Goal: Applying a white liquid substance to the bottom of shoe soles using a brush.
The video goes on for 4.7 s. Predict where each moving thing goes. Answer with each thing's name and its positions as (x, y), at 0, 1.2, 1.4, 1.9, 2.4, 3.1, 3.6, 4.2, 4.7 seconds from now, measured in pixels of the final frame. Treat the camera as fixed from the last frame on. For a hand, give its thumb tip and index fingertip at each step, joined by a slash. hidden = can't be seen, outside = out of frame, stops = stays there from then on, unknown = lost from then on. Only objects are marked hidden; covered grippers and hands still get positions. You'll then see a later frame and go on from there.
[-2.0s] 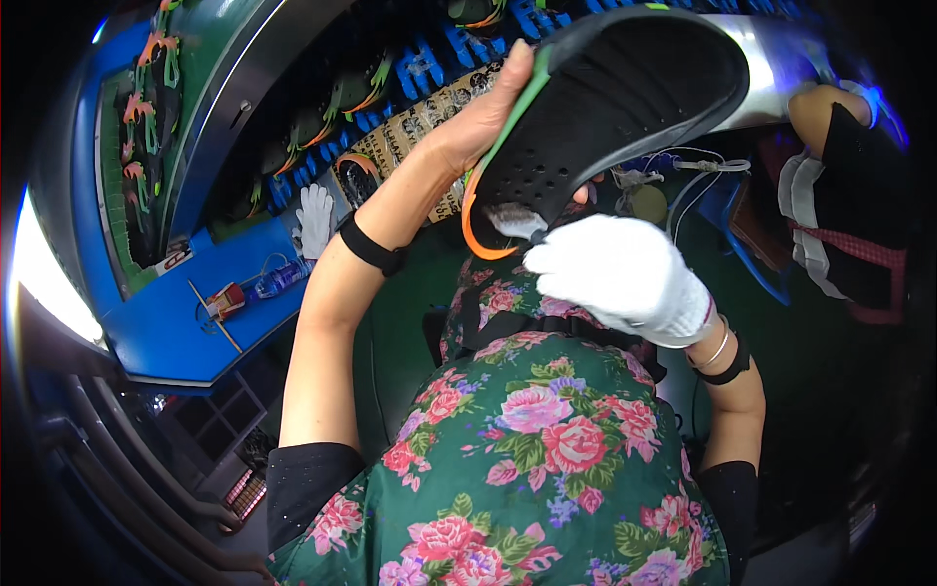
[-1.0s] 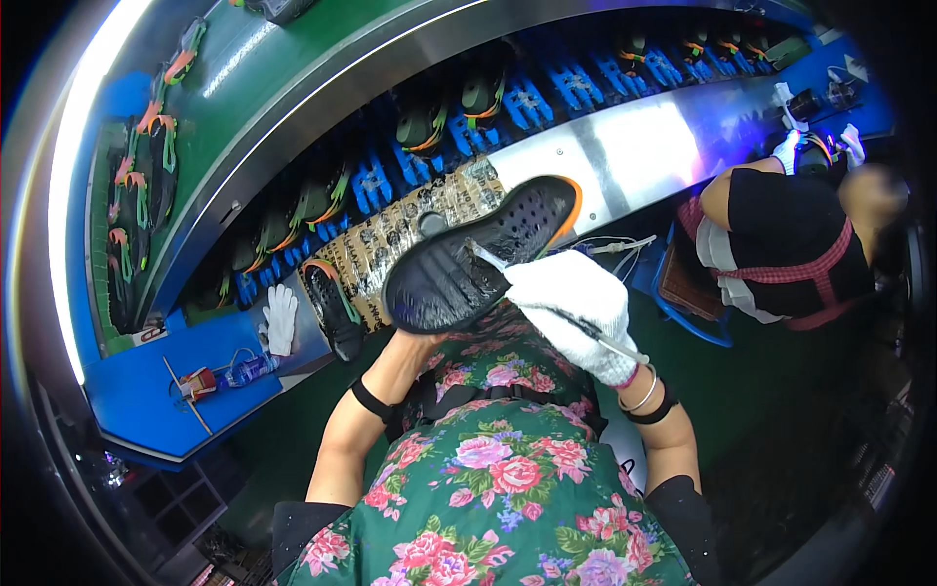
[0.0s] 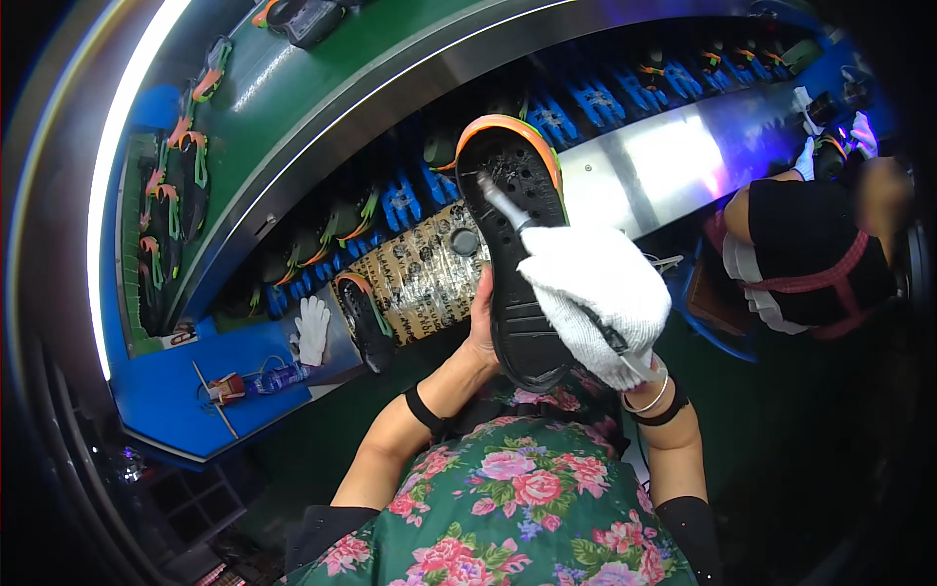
glue brush with tube: (524, 224) (490, 325) (499, 300) (512, 339) (521, 327) (511, 318) (590, 202) (612, 300) (577, 283)
black sole with orange-green trim: (518, 249) (470, 206) (464, 195) (479, 207) (529, 227) (540, 200) (535, 256) (443, 244) (297, 233)
left hand: (467, 264)/(543, 252) (425, 211)/(523, 184) (417, 209)/(516, 174) (413, 219)/(516, 178) (445, 213)/(556, 215) (473, 196)/(533, 198) (491, 246)/(551, 250) (403, 260)/(475, 247) (245, 300)/(316, 219)
right hand: (547, 306)/(529, 267) (518, 357)/(499, 343) (520, 348)/(504, 339) (536, 376)/(527, 361) (547, 369)/(530, 360) (539, 356)/(528, 345) (596, 254)/(581, 240) (637, 311)/(645, 295) (596, 289)/(603, 279)

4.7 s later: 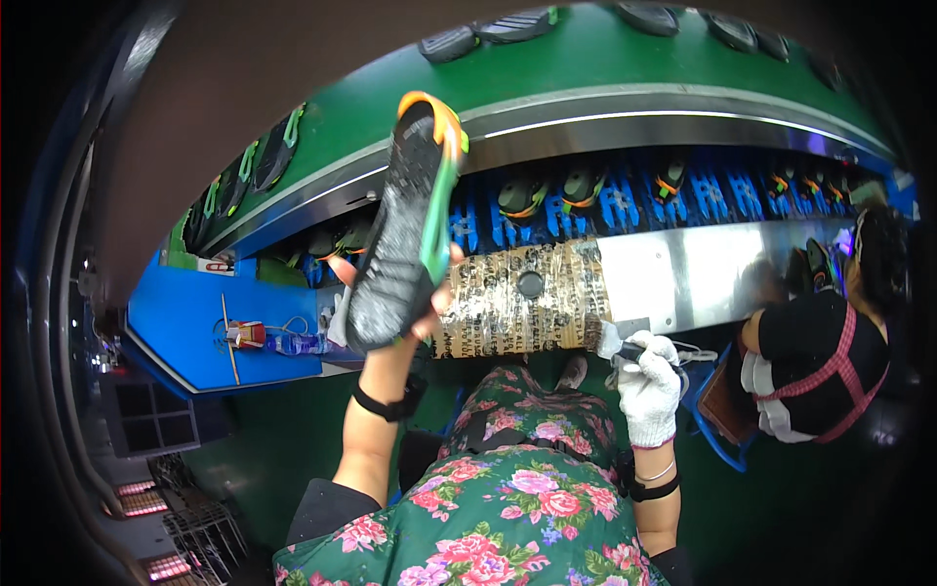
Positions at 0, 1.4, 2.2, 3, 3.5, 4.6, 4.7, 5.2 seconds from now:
glue brush with tube: (627, 350) (614, 351) (565, 332) (595, 268) (563, 293) (591, 317) (592, 308) (575, 346)
black sole with orange-green trim: hidden (411, 128) (531, 369) (577, 328) (574, 303) (558, 290) stops
left hand: (330, 260)/(431, 214) (332, 169)/(326, 163) (477, 319)/(568, 337) (520, 302)/(592, 295) (521, 304)/(593, 291) (500, 275)/(586, 279) (506, 271)/(579, 276) (506, 265)/(597, 286)
right hand: (642, 360)/(649, 352) (630, 357)/(635, 345) (577, 351)/(580, 329) (596, 327)/(586, 298) (590, 349)/(582, 318) (603, 357)/(596, 340) (597, 362)/(587, 342) (588, 390)/(581, 363)

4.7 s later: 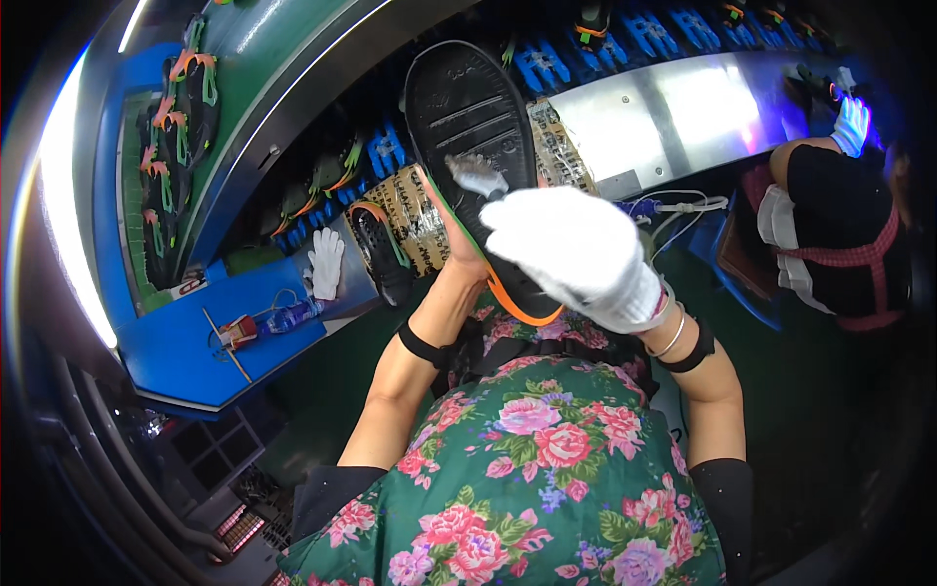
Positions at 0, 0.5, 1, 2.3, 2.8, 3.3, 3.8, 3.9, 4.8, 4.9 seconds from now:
glue brush with tube: (496, 193) (494, 246) (494, 195) (528, 249) (546, 247) (548, 262) (528, 272) (534, 263) (554, 261) (542, 275)
black sole with orange-green trim: (483, 179) (477, 174) (513, 178) (479, 147) (471, 141) (463, 142) (466, 133) (466, 133) (512, 148) (515, 145)
left hand: (413, 182)/(507, 156) (413, 174)/(524, 161) (450, 189)/(518, 166) (392, 160)/(526, 132) (371, 161)/(511, 125) (367, 157)/(502, 107) (378, 149)/(515, 125) (375, 152)/(514, 126) (390, 121)/(541, 101) (398, 112)/(551, 103)
right hand: (528, 258)/(498, 239) (532, 294)/(503, 267) (536, 245)/(515, 226) (556, 291)/(545, 276) (571, 295)/(556, 280) (573, 304)/(563, 287) (554, 319)/(540, 302) (558, 315)/(549, 298) (575, 308)/(563, 293) (565, 322)/(547, 312)

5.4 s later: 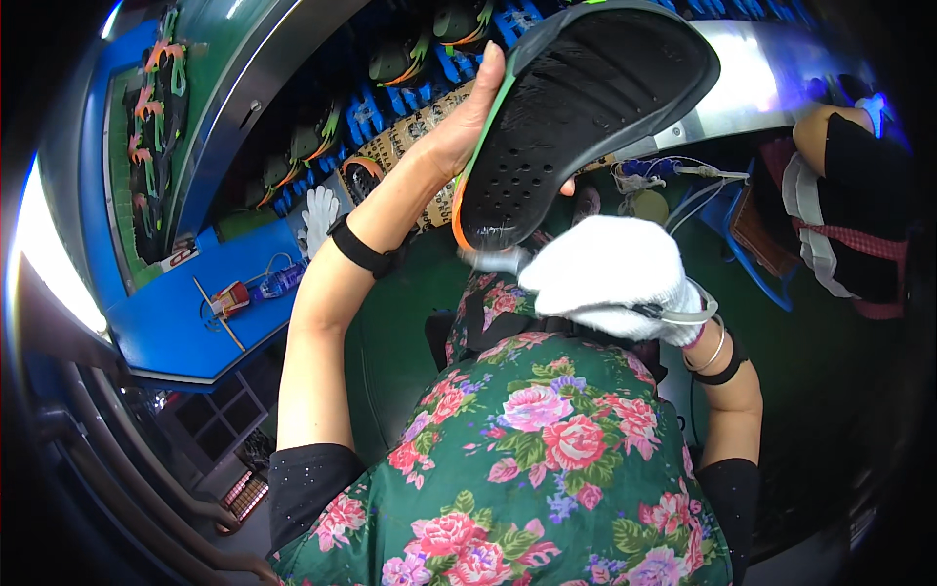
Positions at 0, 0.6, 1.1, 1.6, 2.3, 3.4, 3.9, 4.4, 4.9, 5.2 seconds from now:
glue brush with tube: (524, 265) (570, 199) (573, 176) (609, 100) (556, 114) (575, 147) (558, 212) (582, 197) (574, 195) (581, 201)
black sole with orange-green trim: (564, 114) (541, 123) (539, 158) (563, 126) (570, 116) (501, 46) (496, 47) (554, 59) (598, 76) (634, 76)
left hand: (464, 42)/(588, 91) (481, 67)/(564, 91) (494, 157)/(535, 154) (488, 125)/(588, 118) (516, 127)/(597, 132) (430, 54)/(587, 21) (424, 48)/(566, 13) (421, 44)/(593, 21) (502, 44)/(584, 58) (518, 64)/(576, 74)
right hand: (560, 302)/(535, 295) (595, 228)/(589, 209) (596, 231)/(584, 210) (621, 185)/(610, 164) (598, 198)/(578, 145) (600, 227)/(581, 197) (590, 270)/(571, 248) (608, 260)/(595, 242) (605, 267)/(583, 244) (605, 283)/(580, 264)

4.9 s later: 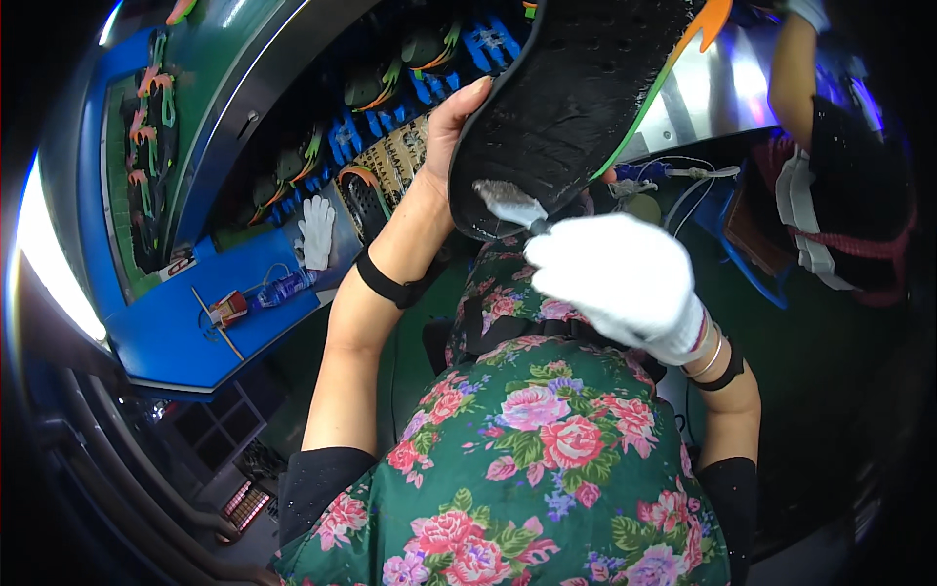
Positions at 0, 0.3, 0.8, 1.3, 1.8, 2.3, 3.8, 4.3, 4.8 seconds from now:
glue brush with tube: (537, 224) (545, 229) (556, 253) (569, 177) (629, 250) (598, 203) (556, 190) (567, 187) (576, 183)
black sole with orange-green trim: (568, 100) (604, 97) (563, 110) (552, 117) (459, 95) (390, 157) (416, 207) (411, 203) (409, 197)
left hand: (471, 76)/(556, 79) (489, 91)/(548, 97) (481, 88)/(574, 101) (481, 109)/(566, 112) (399, 107)/(504, 85) (367, 187)/(419, 173) (409, 154)/(396, 142) (407, 164)/(410, 134) outside
right hand: (569, 290)/(544, 272) (569, 305)/(541, 290) (581, 288)/(575, 274) (591, 240)/(568, 223) (661, 262)/(661, 248) (628, 212)/(622, 188) (586, 188)/(577, 166) (595, 187)/(587, 165) (605, 189)/(601, 169)

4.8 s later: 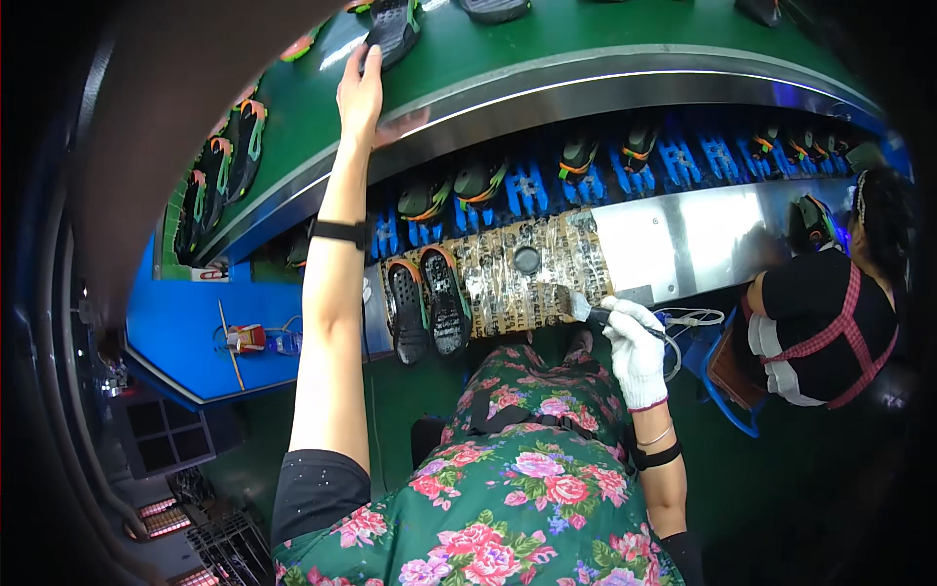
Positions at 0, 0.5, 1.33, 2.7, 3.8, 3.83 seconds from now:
glue brush with tube: (597, 315) (622, 313) (623, 288) (602, 254) (592, 282) (589, 292)
black sole with orange-green trim: (389, 26) (362, 93) (589, 342) (579, 282) (573, 275) (573, 275)
left hand: (380, 50)/(368, 49) (306, 132)/(286, 126) (535, 288)/(622, 324) (525, 275)/(585, 253) (541, 279)/(591, 269) (548, 289)/(589, 273)
right hand: (618, 322)/(617, 307) (639, 320)/(641, 305) (636, 314)/(637, 298) (591, 351)/(593, 312) (610, 349)/(605, 315) (605, 351)/(597, 319)

